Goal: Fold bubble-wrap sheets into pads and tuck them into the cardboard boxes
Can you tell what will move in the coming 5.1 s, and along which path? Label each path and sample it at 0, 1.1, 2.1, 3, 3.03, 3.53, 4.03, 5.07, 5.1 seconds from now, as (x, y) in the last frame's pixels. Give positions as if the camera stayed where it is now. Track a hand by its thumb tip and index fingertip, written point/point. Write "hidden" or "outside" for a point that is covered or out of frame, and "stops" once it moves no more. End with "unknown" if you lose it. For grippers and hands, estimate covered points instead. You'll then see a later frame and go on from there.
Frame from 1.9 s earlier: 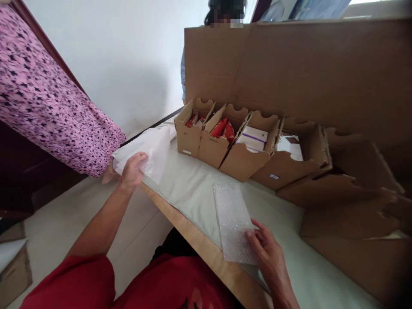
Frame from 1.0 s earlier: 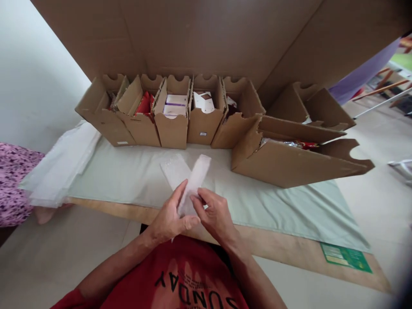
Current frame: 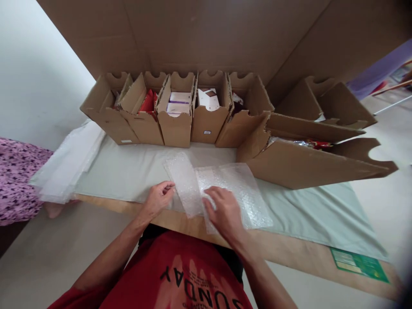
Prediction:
square bubble-wrap sheet: (185, 183) (192, 184) (220, 200) (203, 199) (204, 199) (207, 200) (139, 169) (135, 171) (135, 171)
square bubble-wrap sheet: (234, 196) (217, 197) (217, 197) (217, 197) (217, 197) (222, 199) (210, 194) (206, 195) (204, 194)
left hand: (175, 188)/(176, 186) (168, 189)/(166, 189) (195, 193)/(194, 197) (184, 188)/(183, 191) (183, 189)/(184, 191) (179, 181)/(182, 182) (121, 158)/(116, 149) (45, 155)/(49, 156) (45, 155)/(49, 156)
right hand: (207, 195)/(205, 192) (227, 194)/(219, 198) (242, 189)/(243, 192) (230, 185)/(227, 184) (230, 186)/(227, 184) (240, 190)/(237, 186) (235, 184)/(233, 182) (219, 182)/(219, 180) (215, 181)/(213, 178)

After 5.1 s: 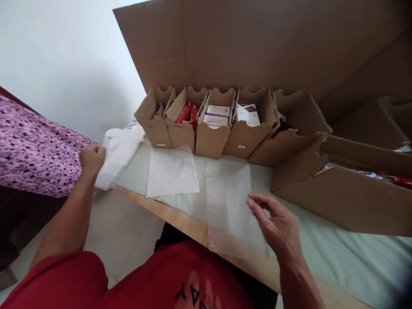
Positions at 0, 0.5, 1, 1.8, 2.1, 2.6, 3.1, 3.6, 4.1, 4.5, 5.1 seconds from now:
square bubble-wrap sheet: (232, 212) (176, 160) (167, 181) stops
long bubble-wrap sheet: (115, 154) (149, 159) (203, 165) (274, 247) (282, 238) (272, 226) (269, 229) (260, 225) (262, 225) (262, 224) (270, 231)
right hand: (251, 201)/(248, 198) (155, 162)/(154, 161) (211, 177)/(196, 180) (324, 273)/(304, 254) (356, 267)/(332, 257) (358, 242)/(344, 252) (359, 243)/(360, 237) (325, 261)/(332, 251) (322, 288)/(328, 271) (322, 290)/(307, 280) (360, 294)/(352, 297)

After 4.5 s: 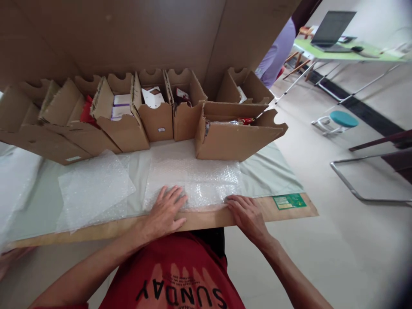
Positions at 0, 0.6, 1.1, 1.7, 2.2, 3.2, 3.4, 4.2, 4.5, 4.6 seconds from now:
long bubble-wrap sheet: (194, 183) (197, 185) (196, 183) (194, 183) (192, 183) (189, 199) (179, 185) (177, 177) (177, 180) (177, 181)
left hand: (182, 215)/(187, 197) (163, 193)/(161, 195) (160, 181)/(153, 183) (152, 178)/(151, 172) (176, 196)/(181, 186) (183, 219)/(193, 212) (179, 208)/(183, 201) (171, 200)/(175, 192) (176, 211)/(178, 193) (170, 204)/(177, 195)
right hand: (232, 203)/(225, 203) (243, 193)/(244, 196) (244, 191)/(242, 186) (234, 187)/(238, 179) (234, 185)/(238, 181) (217, 248)/(206, 236) (199, 214)/(191, 205) (188, 208)/(177, 193) (188, 197)/(180, 196) (186, 200)/(181, 196)

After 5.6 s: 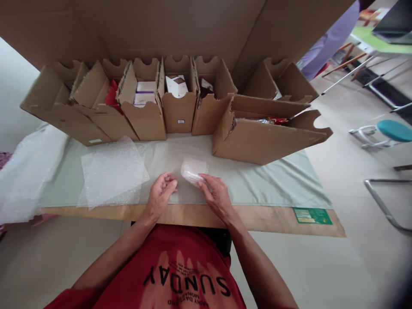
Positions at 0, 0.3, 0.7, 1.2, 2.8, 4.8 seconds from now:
long bubble-wrap sheet: (193, 171) (191, 187) (209, 195) (352, 113) hidden (249, 83)
cardboard box with shiny snack packets: (267, 131) (267, 131) (267, 131) (273, 133) (268, 148) (243, 141)
left hand: (177, 181)/(174, 173) (188, 187)/(187, 179) (206, 196)/(210, 185) (250, 135)/(258, 132) (229, 158)/(220, 133) (216, 177)/(211, 161)
right hand: (199, 182)/(194, 177) (198, 188)/(195, 189) (216, 195)/(214, 186) (379, 110)/(394, 100) (299, 163)/(285, 156) (266, 150)/(259, 138)

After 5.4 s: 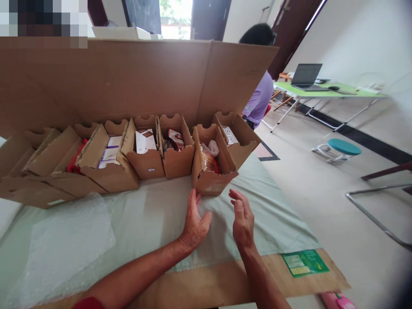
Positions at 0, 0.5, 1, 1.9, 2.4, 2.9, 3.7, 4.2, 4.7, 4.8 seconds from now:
square bubble-wrap sheet: (69, 247) (69, 247) (69, 247) (69, 247) (69, 247) (69, 247) (69, 247) (68, 244) (62, 249) (52, 257)
cardboard box with shiny snack packets: (213, 161) (209, 141) (206, 134) stops
cardboard box with dark red packets: (176, 146) (176, 146) (178, 145) (199, 181) (236, 204) (238, 169) stops
left hand: (210, 211)/(195, 189) (204, 202)/(198, 179) (183, 239)/(189, 223) (159, 240)/(162, 220) (188, 241)/(184, 210) (186, 227)/(186, 200) (84, 284)/(96, 271) (84, 285)/(95, 273) (84, 290)/(96, 278) (81, 292)/(92, 280)
right hand: (236, 198)/(228, 189) (209, 172)/(210, 164) (179, 158)/(176, 147) (224, 205)/(223, 203) (252, 250)/(257, 229) (250, 215)/(258, 203) (97, 240)/(94, 244) (88, 239)/(90, 241) (89, 238)/(89, 241) (85, 232)/(85, 235)

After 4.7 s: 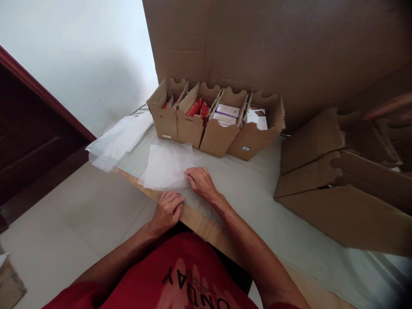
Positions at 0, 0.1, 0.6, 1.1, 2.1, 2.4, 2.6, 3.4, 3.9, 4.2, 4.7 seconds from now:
square bubble-wrap sheet: (170, 171) (170, 172) (201, 199) (213, 199) (224, 196) (235, 196) (228, 199) (232, 198) (232, 198) (234, 201) (230, 202)
left hand: (179, 203)/(186, 202) (178, 203)/(185, 201) (181, 193)/(181, 184) (194, 193)/(195, 192) (197, 198)/(205, 195) (208, 198)/(216, 197) (203, 201)/(210, 198) (208, 200)/(205, 203) (210, 193)/(205, 197) (208, 194)/(204, 197) (202, 191)/(203, 188)
right hand: (186, 175)/(184, 177) (192, 169)/(188, 171) (237, 198)/(230, 201) (231, 236)/(235, 206) (255, 218)/(242, 214) (265, 225)/(257, 219) (252, 229)/(246, 220) (256, 221)/(250, 229) (253, 224)/(249, 225) (258, 218)/(254, 223) (254, 218)/(259, 211)

